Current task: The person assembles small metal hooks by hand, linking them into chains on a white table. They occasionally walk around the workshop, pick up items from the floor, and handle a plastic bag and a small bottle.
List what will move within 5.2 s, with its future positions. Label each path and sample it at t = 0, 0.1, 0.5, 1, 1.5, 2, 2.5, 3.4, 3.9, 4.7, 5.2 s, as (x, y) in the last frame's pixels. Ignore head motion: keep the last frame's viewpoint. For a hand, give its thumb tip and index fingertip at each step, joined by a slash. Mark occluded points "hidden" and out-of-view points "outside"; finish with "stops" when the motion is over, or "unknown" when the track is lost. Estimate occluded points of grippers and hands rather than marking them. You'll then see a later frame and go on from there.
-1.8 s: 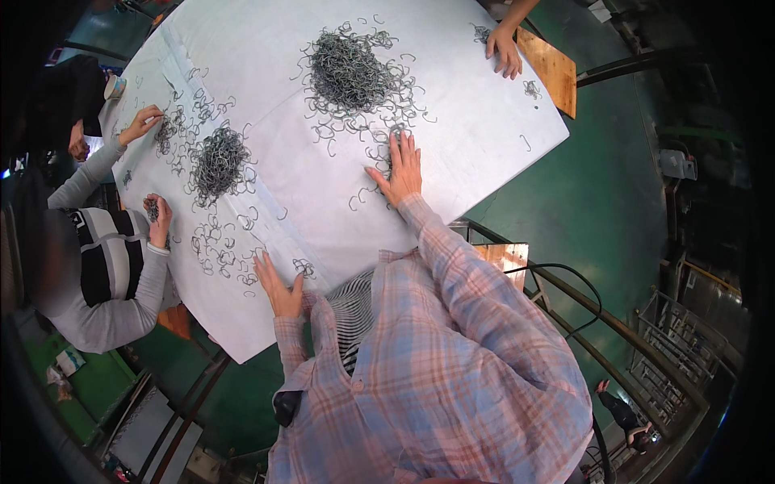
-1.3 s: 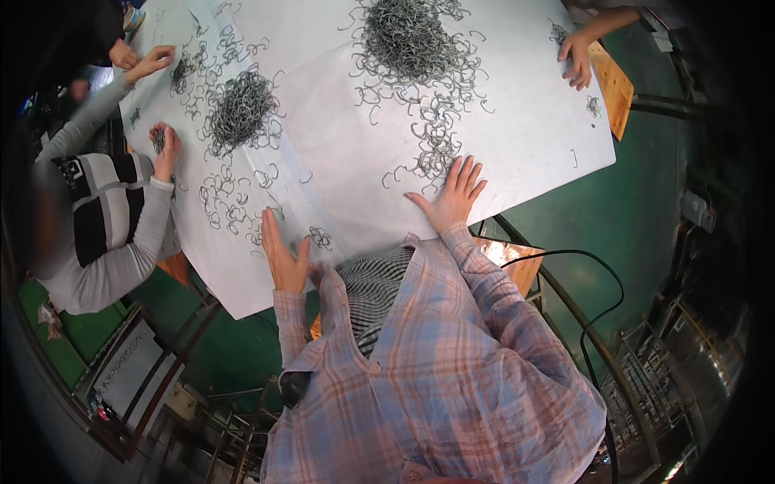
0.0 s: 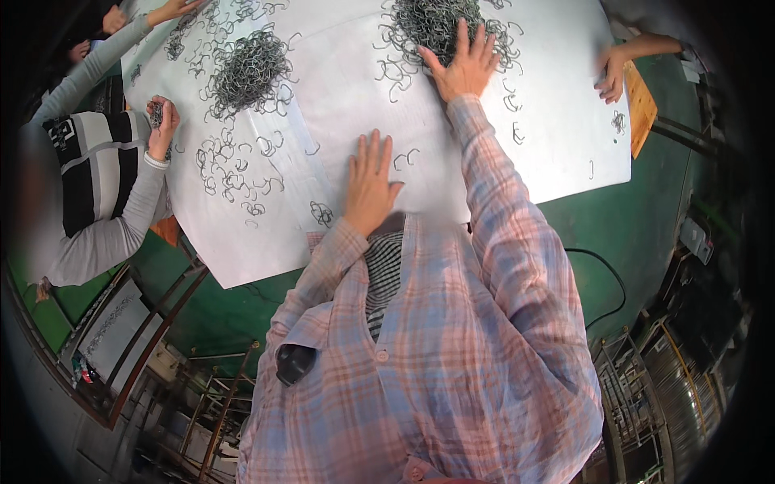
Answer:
small bunch of metal hooks: (321, 213) (321, 213) (321, 213) (318, 214) (263, 186) (209, 160) (163, 137) hidden hidden hidden hidden
left hand: (402, 185)/(386, 140) (415, 182)/(391, 138) (418, 126)/(395, 94) (315, 260)/(313, 252) (331, 231)/(333, 220) (318, 196)/(330, 188) (166, 134)/(163, 131) (311, 203)/(309, 200) (167, 150)/(163, 149) (278, 260)/(251, 255) (267, 256)/(236, 245)
right hand: (423, 56)/(469, 27) (451, 67)/(495, 47) (435, 84)/(473, 61) (333, 221)/(319, 199) (334, 210)/(326, 203) (320, 221)/(308, 215) (410, 134)/(404, 129) (411, 147)/(409, 145) (411, 146)/(408, 143) (418, 132)/(419, 122) (392, 101)/(399, 90)

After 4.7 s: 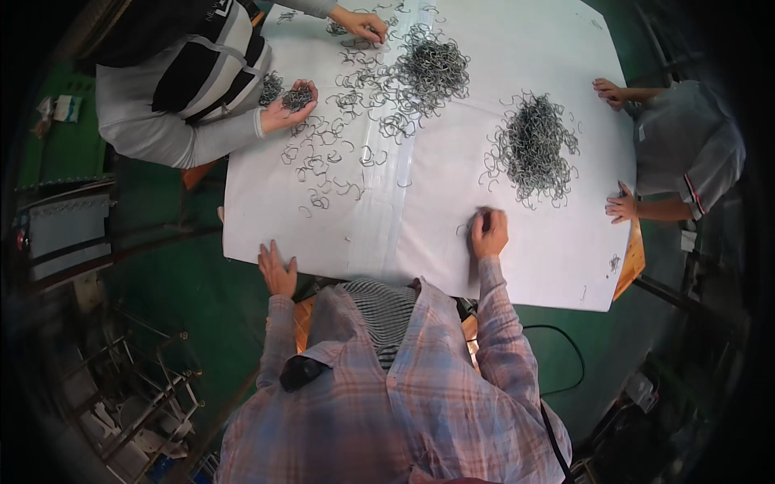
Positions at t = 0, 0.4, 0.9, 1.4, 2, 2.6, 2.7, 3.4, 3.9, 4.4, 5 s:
left hand: (295, 259)/(274, 238) (285, 250)/(262, 222) (260, 253)/(244, 227) (295, 334)/(294, 332) (255, 329)/(257, 326) (242, 362)/(245, 357) (231, 359)/(232, 355) (204, 343)/(208, 341) (125, 294)/(124, 292) (115, 252)/(118, 250) (100, 142)/(102, 140)
right hand: (483, 215)/(488, 208) (478, 183)/(485, 178) (347, 204)/(346, 197) (223, 245)/(222, 244) (252, 236)/(256, 230) (279, 240)/(285, 233) (273, 260)/(279, 252) (184, 243)/(187, 240) (180, 260)/(183, 260) (113, 209)/(116, 206) (79, 159)/(81, 157)

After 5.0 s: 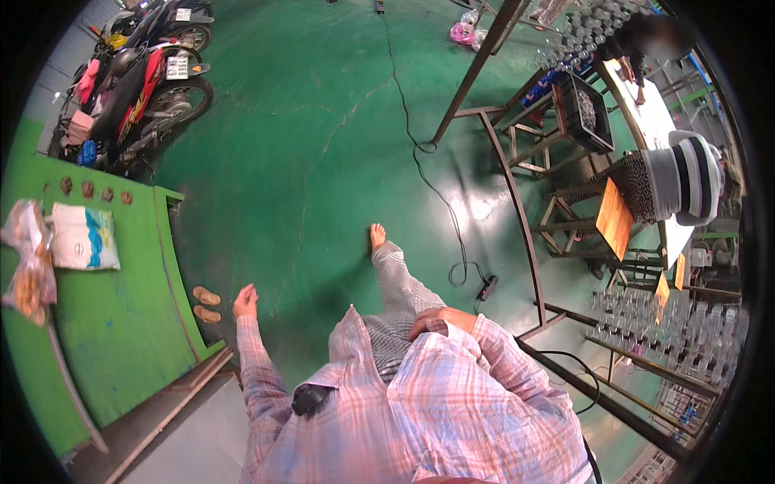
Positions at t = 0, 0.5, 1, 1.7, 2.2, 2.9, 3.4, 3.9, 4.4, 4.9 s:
clear plastic bag: (467, 22) (467, 22) (467, 22) (467, 22) (467, 22) (481, 47) (476, 49) (477, 46) (477, 41) (482, 40)
left hand: (256, 296)/(252, 289) (279, 271)/(280, 271) (303, 7)/(314, 18) (389, 1)/(389, 5) (444, 4)/(444, 7) (478, 49)/(479, 45) (478, 47)/(481, 45) (480, 40)/(486, 32) (473, 37)/(484, 35) (478, 41)/(482, 40)
right hand: (424, 340)/(411, 335) (381, 144)/(374, 144) outside (444, 15)/(446, 19) (485, 35)/(483, 41) (487, 50)/(488, 47) (482, 46)/(484, 46) (486, 46)/(487, 45) (483, 44)/(482, 45) (482, 51)/(483, 50)

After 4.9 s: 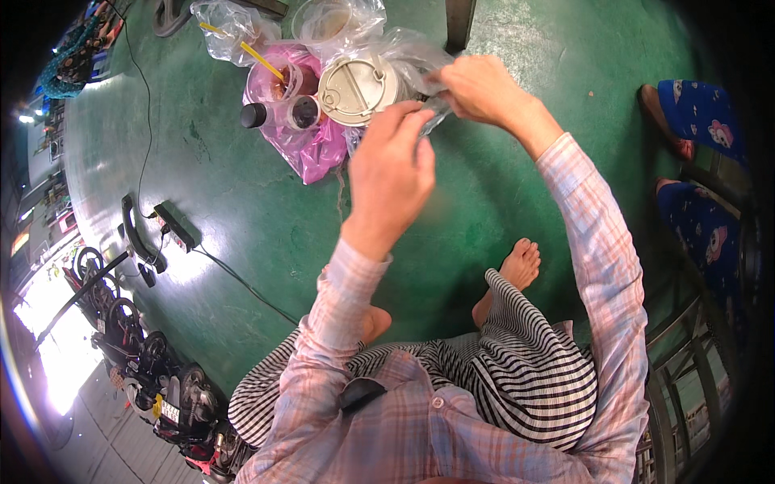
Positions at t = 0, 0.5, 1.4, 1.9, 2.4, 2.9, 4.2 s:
clear plastic bag: (412, 79) (408, 78) (415, 86) (410, 86) (359, 104) stops
small glass bottle with yellow label: hidden hidden hidden hidden (420, 104) (466, 171) (470, 182)
small black bottle cap: hidden hidden hidden hidden (441, 84) (518, 151) (526, 180)
left hand: (420, 140)/(426, 108) (440, 117)/(431, 114) (425, 115)/(418, 109) (440, 130)/(422, 120) (441, 116)/(423, 86) (497, 180)/(497, 143) (483, 195)/(503, 165)
right hand: (452, 92)/(445, 81) (443, 62)/(458, 54) (456, 84)/(453, 81) (460, 83)/(450, 78) (438, 96)/(433, 71) (501, 152)/(506, 128) (493, 199)/(531, 178)

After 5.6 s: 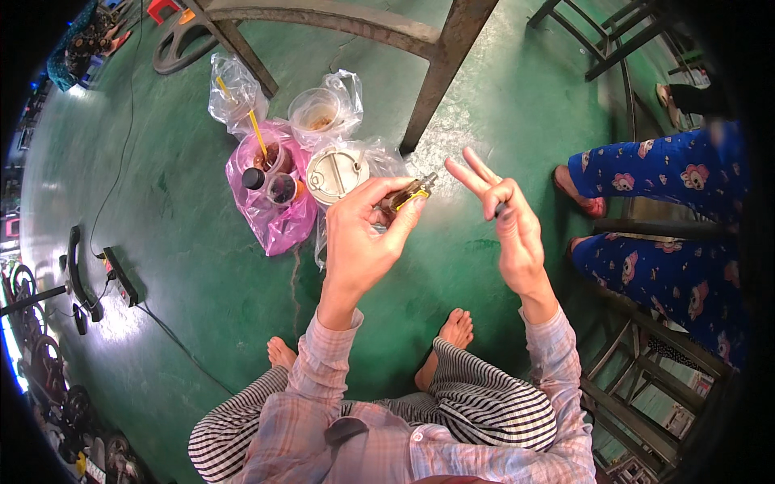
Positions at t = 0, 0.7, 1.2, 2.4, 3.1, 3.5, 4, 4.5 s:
small glass bottle with yellow label: (407, 196) (414, 197) (407, 198) (411, 187) (423, 193) (409, 197) (398, 192) (421, 193)
small black bottle cap: (500, 209) (484, 211) (454, 229) hidden (486, 219) (523, 247) (619, 335) (495, 253)
left hand: (416, 202)/(413, 182) (422, 203)/(417, 186) (415, 201)/(415, 188) (415, 206)/(417, 172) (414, 202)/(425, 176) (413, 218)/(406, 179) (406, 211)/(401, 175) (421, 209)/(421, 174)
right hand: (510, 203)/(489, 212) (484, 214)/(471, 213) (449, 224)/(453, 220) (634, 357)/(574, 395) (501, 211)/(477, 233) (639, 345)/(585, 381) (656, 372)/(596, 412) (478, 254)/(489, 254)

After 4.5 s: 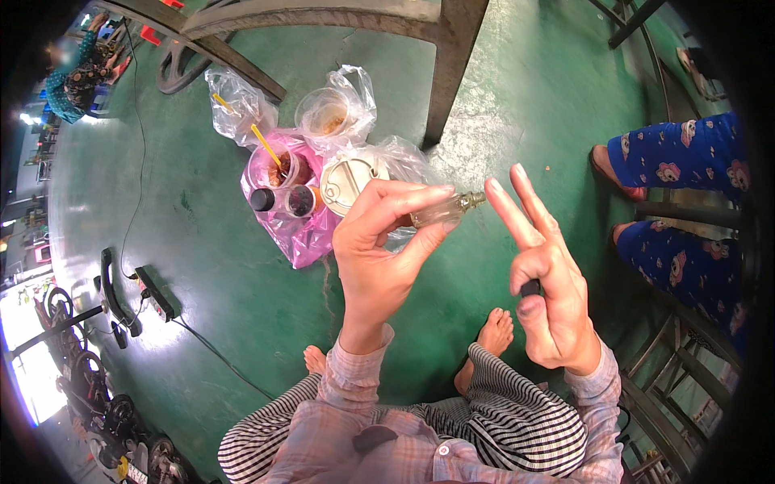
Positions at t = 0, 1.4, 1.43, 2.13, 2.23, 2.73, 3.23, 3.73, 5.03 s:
small glass bottle with yellow label: (443, 209) (444, 221) (440, 221) (465, 235) (463, 230) (466, 227) (424, 226) (451, 227) (472, 208)
small black bottle cap: (530, 289) hidden hidden hidden (536, 243) (494, 223) (506, 160) (484, 113) (506, 205)
left hand: (445, 227)/(441, 188) (443, 247)/(437, 196) (439, 244)/(433, 193) (463, 254)/(466, 218) (467, 247)/(469, 214) (474, 243)/(475, 213) (426, 244)/(428, 211) (450, 243)/(451, 214) (479, 221)/(478, 193)
right hand: (510, 289)/(524, 282) (689, 423)/(633, 460) (689, 422)/(633, 460) (576, 323)/(560, 324) (524, 256)/(525, 243) (494, 227)/(514, 228) (512, 210)/(518, 186) (492, 120)/(479, 104) (502, 209)/(511, 200)

